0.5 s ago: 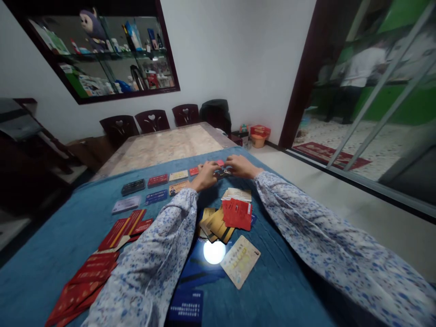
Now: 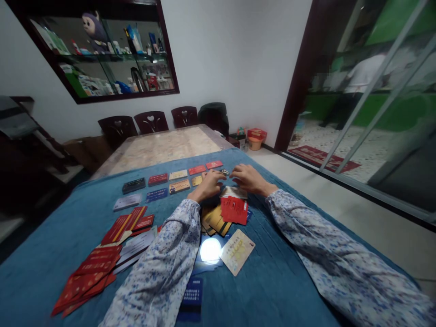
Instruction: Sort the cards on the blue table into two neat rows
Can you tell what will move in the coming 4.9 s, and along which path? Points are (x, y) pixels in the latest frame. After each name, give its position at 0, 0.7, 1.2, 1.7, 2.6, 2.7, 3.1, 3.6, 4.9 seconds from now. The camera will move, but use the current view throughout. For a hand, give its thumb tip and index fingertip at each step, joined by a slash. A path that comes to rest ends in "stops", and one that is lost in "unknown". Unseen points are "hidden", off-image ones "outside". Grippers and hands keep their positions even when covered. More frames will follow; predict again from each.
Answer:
black card with white back: (234, 193) (234, 193) (234, 193) (234, 191) (227, 181) stops
left hand: (220, 185)/(227, 182) (222, 194)/(230, 198) (226, 194)/(229, 197) (226, 193)/(230, 194) (217, 181)/(222, 183) (217, 182)/(222, 183) (216, 184)/(223, 181) (214, 190)/(222, 181) (216, 190)/(221, 179)
right hand: (233, 180)/(228, 179) (240, 195)/(236, 194) (244, 197)/(237, 196) (243, 196)/(237, 195) (236, 181)/(231, 180) (235, 181)/(229, 179) (235, 183)/(229, 179) (238, 188)/(228, 178) (235, 187)/(228, 175)

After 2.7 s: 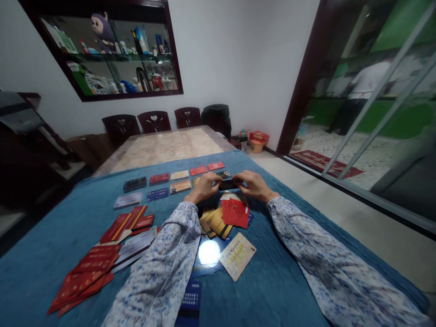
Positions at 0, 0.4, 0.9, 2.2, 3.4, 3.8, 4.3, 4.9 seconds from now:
black card with white back: (228, 184) (228, 184) (228, 185) (227, 183) (223, 174) stops
left hand: (218, 183)/(223, 185) (218, 185)/(224, 182) (216, 191)/(224, 183) (218, 191)/(222, 180) (216, 182)/(217, 174) (216, 180)/(216, 174) (215, 182)/(216, 177) (214, 183)/(216, 179)
right hand: (237, 183)/(231, 181) (236, 185)/(231, 181) (239, 190)/(230, 179) (236, 189)/(230, 176) (234, 178)/(225, 172) (231, 176)/(225, 171) (231, 178)/(224, 174) (232, 177)/(222, 176)

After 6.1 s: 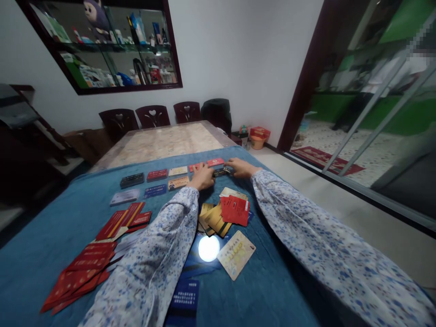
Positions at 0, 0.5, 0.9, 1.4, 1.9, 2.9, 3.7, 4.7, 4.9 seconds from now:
left hand: (213, 179)/(215, 175) (215, 188)/(217, 185) (220, 200)/(222, 198) (243, 221)/(240, 213) (240, 222)/(234, 216) (234, 218)/(230, 218) (234, 214)/(232, 213) (226, 207)/(231, 197) (227, 210)/(231, 196)
right hand: (233, 174)/(222, 169) (237, 181)/(230, 181) (241, 190)/(233, 192) (249, 203)/(231, 200) (249, 207)/(236, 204) (247, 204)/(239, 206) (248, 201)/(244, 204) (247, 199)/(240, 193) (247, 199)/(239, 194)

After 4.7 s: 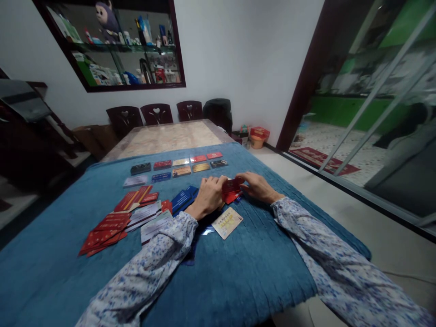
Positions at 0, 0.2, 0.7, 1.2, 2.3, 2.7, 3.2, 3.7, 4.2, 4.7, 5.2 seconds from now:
red card: (232, 185) (231, 185) (230, 185) (229, 184) (227, 183) (226, 181) (223, 174) (220, 165) (217, 158) (215, 155) (214, 155)
left hand: (222, 191)/(226, 183) (222, 193)/(226, 182) (217, 192)/(224, 181) (217, 191)/(222, 178) (217, 193)/(219, 187) (216, 190)/(217, 187) (214, 182)/(215, 179) (212, 172)/(213, 169) (209, 165)/(211, 163) (209, 161)/(210, 159) (208, 160)/(209, 160)
right hand: (240, 185)/(234, 180) (240, 186)/(233, 181) (239, 187)/(230, 179) (237, 187)/(230, 176) (236, 189)/(228, 178) (236, 186)/(228, 178) (233, 180)/(225, 171) (229, 170)/(224, 164) (225, 162)/(221, 158) (223, 158)/(219, 156) (222, 158)/(219, 156)

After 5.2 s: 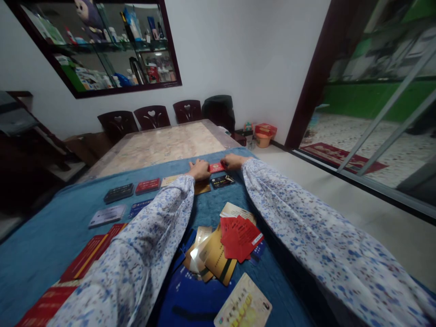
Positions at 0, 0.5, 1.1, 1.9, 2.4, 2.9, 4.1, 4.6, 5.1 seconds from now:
cream card with yellow print: (243, 307) (243, 307) (243, 307) (243, 307) (243, 307) (243, 307) (241, 300) (227, 258) (212, 241)
left hand: (209, 174)/(209, 173) (211, 175)/(210, 173) (209, 175)/(210, 170) (207, 189)/(212, 182) (208, 218)/(217, 206) (227, 265)/(235, 256) (237, 278)/(247, 275) (215, 234)/(218, 236) (195, 222)/(203, 216)
right hand: (226, 170)/(222, 167) (226, 168)/(220, 167) (226, 168)/(221, 167) (229, 177)/(223, 173) (231, 193)/(226, 193) (231, 209)/(228, 208) (250, 243)/(245, 242) (239, 239)/(230, 240) (220, 246)/(221, 227)

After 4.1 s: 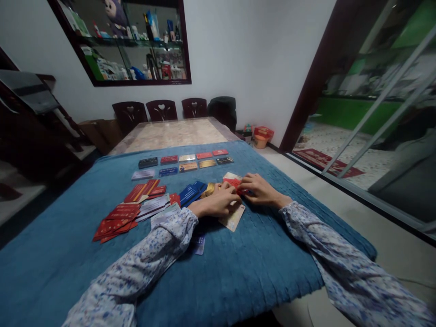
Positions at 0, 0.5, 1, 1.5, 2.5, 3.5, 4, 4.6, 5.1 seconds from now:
cream card with yellow print: (233, 215) (226, 197) (217, 189) (214, 188) (207, 190) (197, 181) (189, 171) (186, 160) (186, 159)
left hand: (231, 208)/(237, 208) (219, 186)/(221, 188) (206, 181)/(211, 178) (203, 180)/(209, 175) (200, 199)/(202, 189) (190, 189)/(191, 182) (181, 179)/(184, 174) (179, 166)/(180, 165) (178, 164)/(180, 164)
right hand: (241, 193)/(238, 194) (234, 190)/(228, 193) (222, 192)/(222, 185) (215, 198)/(222, 191) (217, 197)/(214, 188) (209, 184)/(208, 181) (201, 173)/(199, 171) (195, 162)/(194, 161) (195, 160)/(194, 160)

